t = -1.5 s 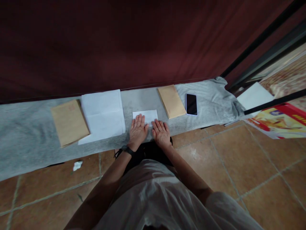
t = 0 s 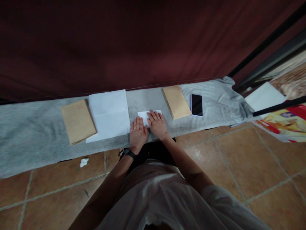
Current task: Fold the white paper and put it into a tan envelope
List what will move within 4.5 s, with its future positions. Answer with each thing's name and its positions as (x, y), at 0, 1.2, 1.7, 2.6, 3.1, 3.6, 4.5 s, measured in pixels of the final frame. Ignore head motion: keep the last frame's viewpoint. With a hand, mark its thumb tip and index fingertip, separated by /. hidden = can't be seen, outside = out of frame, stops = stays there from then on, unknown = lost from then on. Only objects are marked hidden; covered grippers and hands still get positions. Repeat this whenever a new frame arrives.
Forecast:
left hand: (145, 127)/(142, 118) (146, 127)/(142, 118) (153, 127)/(151, 119) (147, 123)/(142, 114) (155, 124)/(154, 116) (148, 123)/(144, 115) unknown
right hand: (148, 120)/(147, 114) (155, 124)/(155, 116) (155, 124)/(155, 117) (156, 123)/(155, 116) (156, 124)/(155, 116) (156, 124)/(155, 116) (151, 120)/(150, 113)

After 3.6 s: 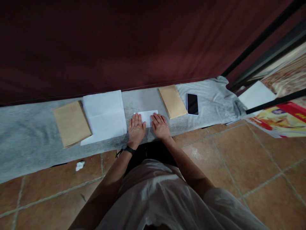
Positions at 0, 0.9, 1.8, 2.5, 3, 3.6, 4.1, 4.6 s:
right hand: (152, 124)/(151, 116) (148, 120)/(147, 113) (150, 128)/(150, 121) (154, 131)/(155, 122) (155, 132)/(157, 122) stops

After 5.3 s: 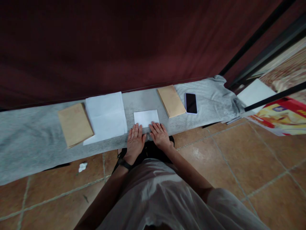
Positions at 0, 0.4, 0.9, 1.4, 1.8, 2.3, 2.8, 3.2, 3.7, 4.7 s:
left hand: (145, 136)/(141, 126) (146, 134)/(143, 125) (156, 126)/(154, 119) (149, 122)/(146, 114) (144, 125)/(140, 117) (143, 127)/(139, 119) (139, 126)/(138, 119) (139, 127)/(133, 119) (139, 120)/(137, 116) (138, 125)/(137, 117)
right hand: (150, 134)/(149, 126) (153, 134)/(153, 125) (154, 134)/(153, 126) (153, 134)/(152, 125) (153, 133)/(152, 125) (147, 125)/(146, 118) (150, 122)/(152, 114) (150, 124)/(151, 116) (153, 119)/(149, 115) (150, 127)/(149, 120)

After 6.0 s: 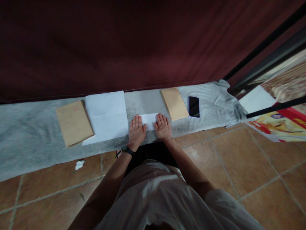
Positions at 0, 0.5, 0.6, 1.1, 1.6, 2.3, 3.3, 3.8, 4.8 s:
left hand: (145, 126)/(140, 117) (152, 130)/(150, 121) (152, 131)/(149, 121) (148, 134)/(145, 124) (146, 138)/(141, 127) (159, 130)/(159, 120) (147, 127)/(145, 117) (147, 128)/(144, 119) (145, 143)/(140, 132)
right hand: (155, 124)/(157, 116) (155, 124)/(158, 116) (155, 124)/(158, 116) (152, 130)/(152, 121) (157, 134)/(158, 125) (158, 134)/(158, 125) (148, 126)/(147, 118) (153, 125)/(153, 117) (162, 127)/(160, 118)

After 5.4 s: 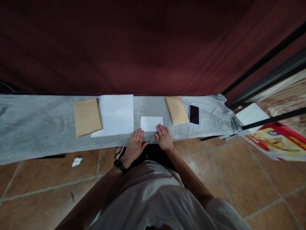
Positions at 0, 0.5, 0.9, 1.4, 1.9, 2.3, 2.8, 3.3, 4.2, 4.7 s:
left hand: (146, 143)/(144, 132) (146, 141)/(143, 132) (143, 130)/(141, 125) (150, 130)/(148, 124) (145, 134)/(140, 122) (143, 133)/(147, 124) (153, 144)/(155, 134) (151, 146)/(150, 134) (147, 144)/(147, 135) (148, 138)/(148, 129)
right hand: (156, 135)/(157, 127) (158, 136)/(159, 128) (158, 136)/(160, 128) (158, 128)/(155, 128) (161, 127)/(162, 125) (162, 128)/(163, 123) (161, 129)/(159, 123) (161, 129)/(159, 124) (159, 131)/(158, 124) (149, 130)/(148, 123)

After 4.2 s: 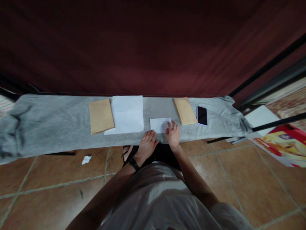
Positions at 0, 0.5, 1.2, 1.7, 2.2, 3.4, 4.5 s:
left hand: (157, 142)/(157, 133) (157, 137)/(158, 128) (161, 131)/(159, 123) (159, 132)/(159, 125) (160, 130)/(160, 123) (157, 137)/(156, 128) (163, 141)/(161, 132)
right hand: (168, 130)/(167, 123) (159, 129)/(157, 123) (164, 127)/(165, 121) (165, 128)/(166, 121) (162, 129)/(162, 122) (167, 131)/(167, 124) (166, 138)/(166, 130)

